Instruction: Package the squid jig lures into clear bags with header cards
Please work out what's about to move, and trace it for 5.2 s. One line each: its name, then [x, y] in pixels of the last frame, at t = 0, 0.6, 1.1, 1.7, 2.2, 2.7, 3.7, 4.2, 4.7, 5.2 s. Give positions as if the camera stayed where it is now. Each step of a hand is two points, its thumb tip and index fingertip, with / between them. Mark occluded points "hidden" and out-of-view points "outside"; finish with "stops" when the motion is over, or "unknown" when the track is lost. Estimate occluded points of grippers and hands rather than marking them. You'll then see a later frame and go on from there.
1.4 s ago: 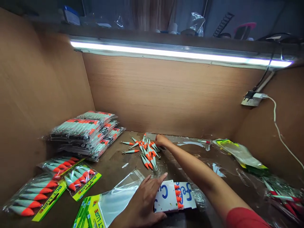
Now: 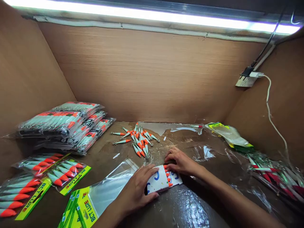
folded white card with blue lettering: [162, 179] [161, 179] [160, 179] [161, 184] [176, 179] [176, 187] [181, 169] [177, 184] [181, 190] [178, 192]
bunch of orange and white squid jigs: [168, 177] [166, 177] [166, 177] [169, 175] [172, 173] [173, 170] [175, 165] [171, 185] [173, 190] [172, 192]
clear bag with yellow header card: hidden hidden hidden hidden [113, 186] [124, 179] [139, 181] [138, 201] [143, 195] [142, 190]
clear bag with yellow header card: hidden hidden hidden hidden hidden [113, 197] [121, 191] [123, 185] stops
stack of clear bags with header cards: [99, 198] [99, 198] [99, 198] [103, 212] [94, 222] stops
left hand: [155, 196]/[158, 168] [155, 198]/[159, 171] [155, 199]/[158, 171] [130, 173]/[130, 154] [115, 182]/[112, 177] [125, 167]/[128, 171] [142, 171]/[140, 176] [148, 187]/[148, 180] [163, 215]/[163, 185] [160, 202]/[161, 200]
right hand: [166, 168]/[165, 165] [164, 167]/[163, 167] [165, 168]/[164, 167] [155, 209]/[146, 176] [189, 189]/[168, 184] [164, 179]/[160, 155] [187, 182]/[183, 157] [194, 195]/[178, 168] [196, 205]/[180, 170] [194, 209]/[180, 170]

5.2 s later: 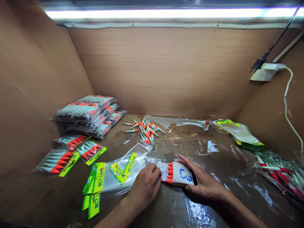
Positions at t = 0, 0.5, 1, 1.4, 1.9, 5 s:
folded white card with blue lettering: [177, 174] [175, 174] [174, 175] [172, 175] [172, 173] [118, 148]
bunch of orange and white squid jigs: [171, 173] [169, 172] [167, 172] [166, 169] [165, 172] [146, 165]
clear bag with yellow header card: [146, 168] [148, 162] [146, 164] [150, 168] [153, 170] [143, 169]
left hand: [160, 179]/[162, 178] [157, 172]/[156, 175] [157, 168]/[157, 172] [170, 189]/[170, 187] [158, 187]/[158, 163] [101, 160]/[137, 134]
right hand: [189, 188]/[180, 156] [189, 188]/[179, 157] [185, 188]/[177, 160] [181, 190]/[171, 169] [181, 188]/[174, 167] [156, 159]/[155, 164]

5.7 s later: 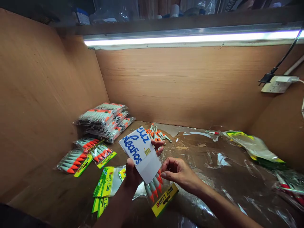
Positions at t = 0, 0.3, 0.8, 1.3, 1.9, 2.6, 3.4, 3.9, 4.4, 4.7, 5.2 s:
folded white card with blue lettering: [141, 154] [145, 156] [155, 154] [159, 147] [196, 139] stops
bunch of orange and white squid jigs: [154, 184] [155, 186] [157, 179] [157, 180] [155, 176] [162, 160] [162, 164] [164, 168] [165, 169] [164, 168] [167, 171]
clear bag with yellow header card: [154, 184] [155, 185] [158, 178] [158, 180] [156, 178] [161, 164] [161, 168] [163, 172] [165, 174] [163, 172] [165, 175]
left hand: [128, 161]/[153, 143] [133, 162]/[158, 146] [158, 174]/[166, 152] [144, 162]/[164, 149] [141, 145]/[159, 138] unknown
right hand: [162, 174]/[162, 172] [161, 173]/[159, 170] [179, 153]/[178, 135] [164, 141]/[161, 128] [169, 165]/[167, 162] [167, 158]/[166, 161] [175, 151]/[173, 148] [176, 156]/[175, 159] [177, 158]/[178, 161] [177, 160]/[177, 161] [181, 161]/[181, 162]

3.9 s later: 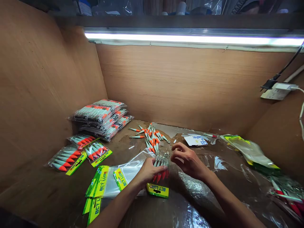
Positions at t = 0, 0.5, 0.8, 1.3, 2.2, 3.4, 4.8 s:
bunch of orange and white squid jigs: [161, 169] [162, 171] [161, 170] [164, 173] [164, 171] [162, 172] [160, 161]
clear bag with yellow header card: [160, 174] [161, 176] [160, 174] [162, 177] [162, 176] [161, 177] [160, 164]
left hand: [168, 167]/[166, 167] [169, 170]/[166, 170] [169, 171]/[167, 168] [170, 175]/[169, 172] [171, 176]/[169, 172] [169, 173]/[168, 168] [164, 159]/[164, 153]
right hand: [174, 158]/[173, 161] [175, 160]/[176, 163] [175, 162]/[175, 164] [179, 163]/[179, 164] [174, 160]/[170, 160] [177, 164]/[176, 163] [169, 163]/[167, 162]

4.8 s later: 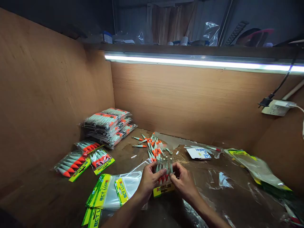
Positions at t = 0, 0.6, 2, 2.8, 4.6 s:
bunch of orange and white squid jigs: [163, 172] [161, 178] [165, 190] [170, 209] hidden
clear bag with yellow header card: [163, 175] [161, 182] [165, 195] [167, 214] hidden
left hand: [167, 169]/[167, 164] [168, 173]/[167, 168] [167, 169]/[171, 172] [172, 186]/[180, 188] unknown
right hand: [172, 175]/[170, 173] [169, 174]/[169, 176] [168, 168]/[162, 164] [177, 176]/[176, 180] unknown

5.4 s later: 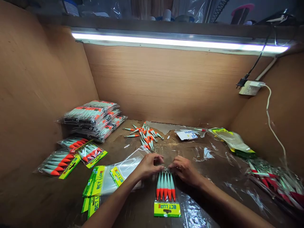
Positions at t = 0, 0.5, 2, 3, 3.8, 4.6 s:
folded white card with blue lettering: [187, 135] [187, 135] [187, 135] [148, 152] [111, 136] [141, 149]
bunch of orange and white squid jigs: [166, 186] [166, 190] [76, 146] stops
clear bag with yellow header card: [166, 191] [166, 195] [79, 147] stops
orange and white squid jig: hidden hidden hidden hidden [136, 125] [143, 144]
left hand: [165, 169]/[165, 162] [166, 178]/[169, 174] [74, 140]/[67, 139] [146, 165]/[137, 137] [110, 133]/[111, 131] [136, 160]/[138, 137]
right hand: [172, 167]/[170, 169] [176, 175]/[169, 175] [192, 166]/[187, 161] [154, 147]/[154, 147] [136, 129]/[135, 132] [143, 149]/[142, 151]

